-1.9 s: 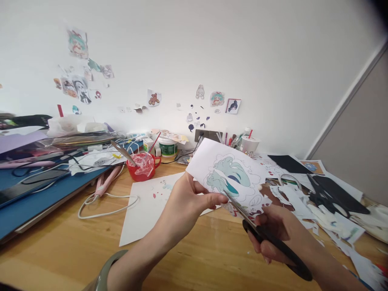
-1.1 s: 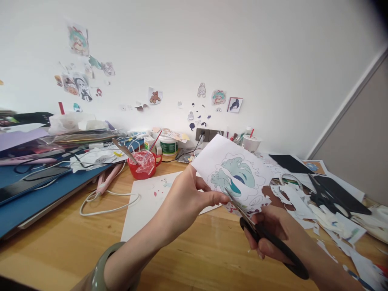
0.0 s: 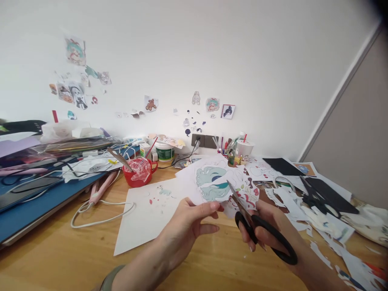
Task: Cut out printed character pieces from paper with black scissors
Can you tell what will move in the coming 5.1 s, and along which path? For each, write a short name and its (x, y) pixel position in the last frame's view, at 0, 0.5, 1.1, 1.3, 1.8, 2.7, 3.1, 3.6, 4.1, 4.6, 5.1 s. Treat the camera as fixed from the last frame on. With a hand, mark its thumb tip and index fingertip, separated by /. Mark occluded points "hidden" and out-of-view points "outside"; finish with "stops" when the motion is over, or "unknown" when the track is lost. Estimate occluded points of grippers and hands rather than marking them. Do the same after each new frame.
paper printed with teal character hair: (212, 183) (203, 199) (207, 214) (208, 215) (208, 216) (204, 217) (210, 215) (211, 215) (211, 216) (211, 218) (209, 218)
left hand: (218, 200)/(219, 194) (212, 190)/(206, 176) (222, 198)/(219, 196) (222, 198)/(220, 194) (223, 196)/(220, 197) (220, 199)/(217, 199) (222, 194)/(221, 192) (222, 193)/(221, 193) (222, 193)/(220, 194) (222, 195)/(221, 200) (222, 196)/(222, 202)
right hand: (254, 229)/(249, 221) (242, 239)/(253, 228) (254, 237)/(254, 226) (255, 236)/(254, 226) (256, 238)/(253, 227) (247, 241)/(250, 227) (252, 237)/(252, 225) (254, 236)/(254, 224) (253, 237)/(256, 224) (258, 239)/(253, 226) (256, 241)/(253, 227)

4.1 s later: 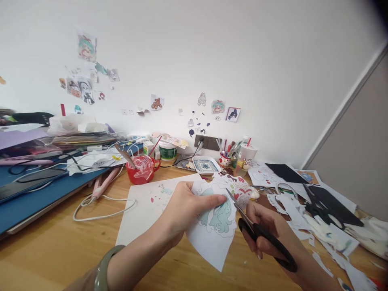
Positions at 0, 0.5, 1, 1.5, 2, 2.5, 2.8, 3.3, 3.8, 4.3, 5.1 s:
paper printed with teal character hair: (215, 218) (215, 220) (213, 221) (212, 221) (208, 222) (207, 220) stops
left hand: (227, 197)/(224, 197) (227, 198)/(226, 203) (227, 199)/(226, 205) (226, 203)/(223, 207) (225, 205)/(222, 210) (224, 203)/(220, 207) (223, 202)/(220, 207) (224, 202)/(221, 205) (226, 203)/(223, 204) (226, 204)/(221, 208) (224, 205)/(221, 209)
right hand: (259, 242)/(260, 230) (264, 245)/(257, 231) (262, 247)/(256, 232) (257, 245)/(255, 231) (243, 251)/(255, 234) (240, 245)/(254, 237) (241, 244)/(256, 235) (242, 244)/(255, 235) (256, 234)/(244, 238) (247, 237)/(248, 233) (239, 243)/(250, 237)

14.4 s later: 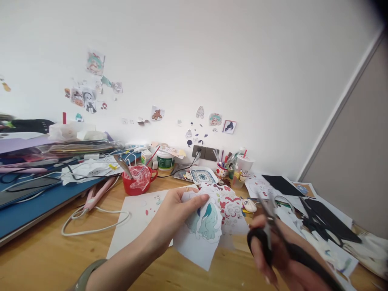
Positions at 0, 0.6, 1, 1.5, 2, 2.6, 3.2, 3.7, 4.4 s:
black-handled scissors: (278, 234) (249, 244) (247, 244) (252, 238) (252, 242) (248, 241) (248, 241) (245, 238) (250, 240)
paper printed with teal character hair: (201, 225) (202, 233) (206, 241) (208, 244) stops
left hand: (210, 193)/(209, 208) (210, 200)/(204, 204) (215, 205)/(209, 212) (215, 205)/(211, 213) (218, 210)/(211, 215) (216, 207)/(209, 209) (222, 212)/(218, 221) (220, 213)/(219, 221) (224, 215)/(220, 222)
right hand: (269, 240)/(250, 242) (238, 250)/(242, 247) (240, 247)/(234, 245) (266, 252)/(243, 252) (256, 256)/(238, 249) (249, 251)/(230, 246) (249, 256)/(231, 244) (233, 255)/(224, 232) (241, 263)/(237, 256)

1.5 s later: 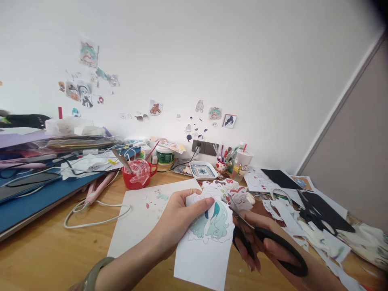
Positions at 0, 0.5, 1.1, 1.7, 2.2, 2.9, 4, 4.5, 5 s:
paper printed with teal character hair: (207, 234) (209, 237) (208, 235) (207, 237) (207, 238) (208, 237) (206, 240) (209, 222) (208, 213)
left hand: (215, 197)/(210, 205) (217, 202)/(211, 207) (216, 199)/(208, 201) (221, 204)/(218, 212) (220, 204)/(219, 213) (223, 206)/(220, 214) (223, 214)/(218, 216) (221, 219)/(222, 210) (215, 203)/(215, 203)
right hand: (264, 241)/(241, 241) (255, 244)/(237, 238) (247, 240)/(229, 236) (248, 244)/(230, 234) (232, 244)/(223, 223) (240, 252)/(235, 245) (265, 255)/(232, 238) (251, 243)/(231, 234) (249, 236)/(228, 223)

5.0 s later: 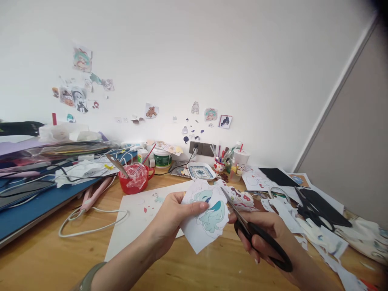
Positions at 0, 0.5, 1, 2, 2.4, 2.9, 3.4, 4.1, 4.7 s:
black-handled scissors: (246, 225) (249, 227) (252, 231) (248, 230) (250, 231) (250, 235) (250, 237) (247, 232) (246, 234)
paper printed with teal character hair: (204, 215) (203, 213) (199, 215) (200, 217) (199, 214) (196, 213) (193, 214) (196, 215) (196, 217)
left hand: (210, 204)/(211, 204) (209, 204)/(211, 203) (208, 208)/(209, 201) (209, 210)/(210, 208) (207, 209)/(206, 208) (206, 208)/(206, 204) (205, 208)/(207, 202) (206, 208)/(206, 205) (206, 211)/(206, 208)
right hand: (245, 236)/(225, 224) (247, 240)/(227, 228) (249, 247)/(231, 235) (253, 248)/(227, 231) (249, 251)/(230, 235) (256, 257)/(231, 240) (254, 255)/(231, 244) (240, 246)/(224, 228) (244, 259)/(232, 233)

